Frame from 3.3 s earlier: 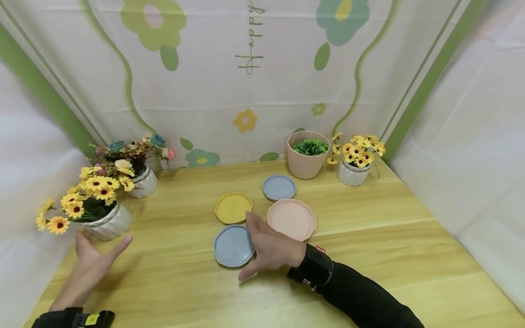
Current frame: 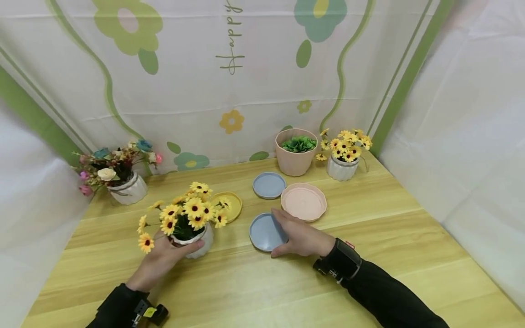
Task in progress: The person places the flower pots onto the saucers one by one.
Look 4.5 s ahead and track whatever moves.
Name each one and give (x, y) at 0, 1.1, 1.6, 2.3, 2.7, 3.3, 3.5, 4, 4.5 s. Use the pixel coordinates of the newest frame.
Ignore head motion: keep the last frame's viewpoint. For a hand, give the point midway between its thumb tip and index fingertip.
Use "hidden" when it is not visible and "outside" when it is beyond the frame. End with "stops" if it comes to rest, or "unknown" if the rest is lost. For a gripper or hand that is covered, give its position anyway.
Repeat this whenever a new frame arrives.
white pot of yellow sunflowers: (190, 230) (225, 207) (228, 207) (260, 224) (261, 226) (258, 229) (251, 232) (224, 235) (197, 223)
blue saucer: (269, 232) (262, 238) (260, 238) (262, 249) (262, 250) (259, 255) (253, 259) (227, 262) (203, 250)
left hand: (193, 225) (218, 208) (229, 203) (258, 218) (257, 221) (261, 226) (253, 229) (233, 234) (207, 224)
right hand: (271, 232) (264, 238) (262, 237) (263, 225) (262, 227) (253, 236) (247, 241) (221, 245) (196, 233)

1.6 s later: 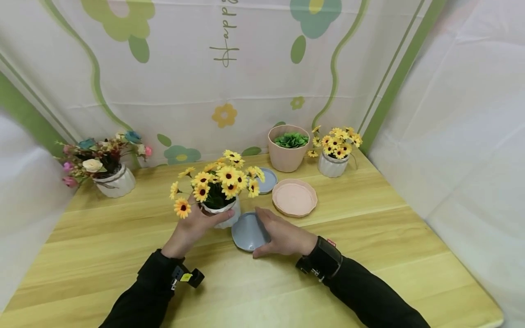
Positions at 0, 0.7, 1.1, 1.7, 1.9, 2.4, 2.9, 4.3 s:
white pot of yellow sunflowers: (219, 200) (251, 217) (252, 219) (249, 223) (242, 226) (215, 228) (188, 216) (179, 169)
blue saucer: (251, 231) (253, 242) (253, 243) (249, 248) (244, 252) (217, 255) (193, 243) hidden
left hand: (220, 196) (249, 212) (249, 215) (252, 220) (244, 223) (224, 228) (197, 218) (179, 169)
right hand: (253, 231) (254, 218) (253, 220) (244, 230) (238, 235) (212, 239) (186, 227) (187, 187)

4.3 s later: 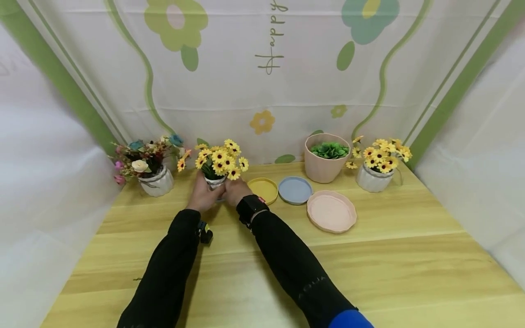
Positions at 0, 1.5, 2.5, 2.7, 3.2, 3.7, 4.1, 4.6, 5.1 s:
white pot of multicolored roses: (153, 171) (152, 170) (152, 172) (153, 172) (153, 171) (154, 171) (159, 175) (165, 185) (180, 197)
yellow saucer: (262, 191) (262, 192) (261, 218) (264, 231) (274, 247) (278, 251) stops
left hand: (216, 173) (145, 177) (147, 171) unknown
right hand: (222, 191) (255, 198) (255, 223) (257, 236) (266, 253) stops

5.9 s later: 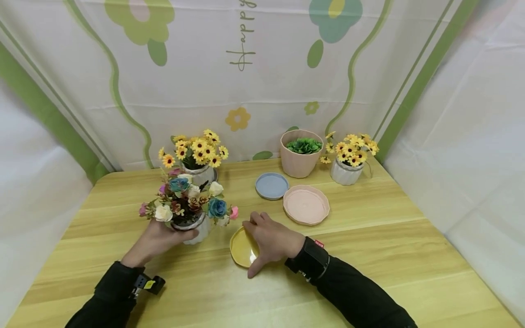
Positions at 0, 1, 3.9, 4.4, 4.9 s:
white pot of multicolored roses: (188, 216) (214, 211) (216, 231) (191, 218) (179, 200)
left hand: (189, 213) (217, 212) (224, 233) (190, 215) (178, 205)
right hand: (244, 252) (239, 246) (241, 240) (204, 221) (192, 206)

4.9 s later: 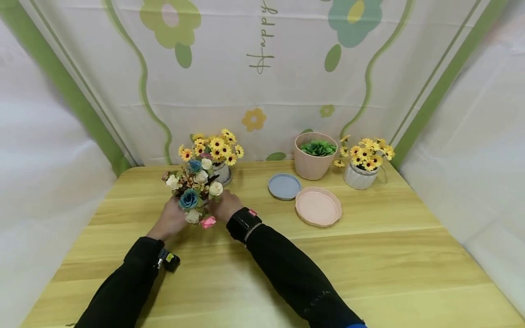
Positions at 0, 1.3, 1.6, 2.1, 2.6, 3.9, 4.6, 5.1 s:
white pot of multicolored roses: (195, 194) (191, 183) stops
pink saucer: (318, 207) (318, 207) (318, 207) (318, 207) (318, 207) (310, 212) (271, 232) (251, 237)
left hand: (194, 199) (188, 199) (198, 208) (246, 218) (300, 211) (305, 213) (267, 240) (244, 242)
right hand: (207, 201) (208, 199) (221, 191) (299, 173) (330, 152) (321, 146) stops

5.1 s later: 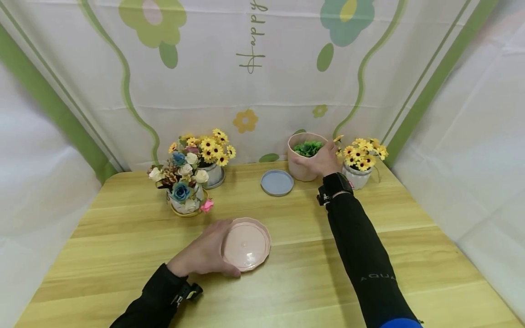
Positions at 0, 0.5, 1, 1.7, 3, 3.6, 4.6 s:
pink pot with green plant: (308, 157) (308, 157) (308, 162) (309, 178) (293, 203) (287, 207) (249, 224)
right hand: (314, 148) (315, 148) (316, 152) (318, 169) (299, 199) (293, 202) (259, 217)

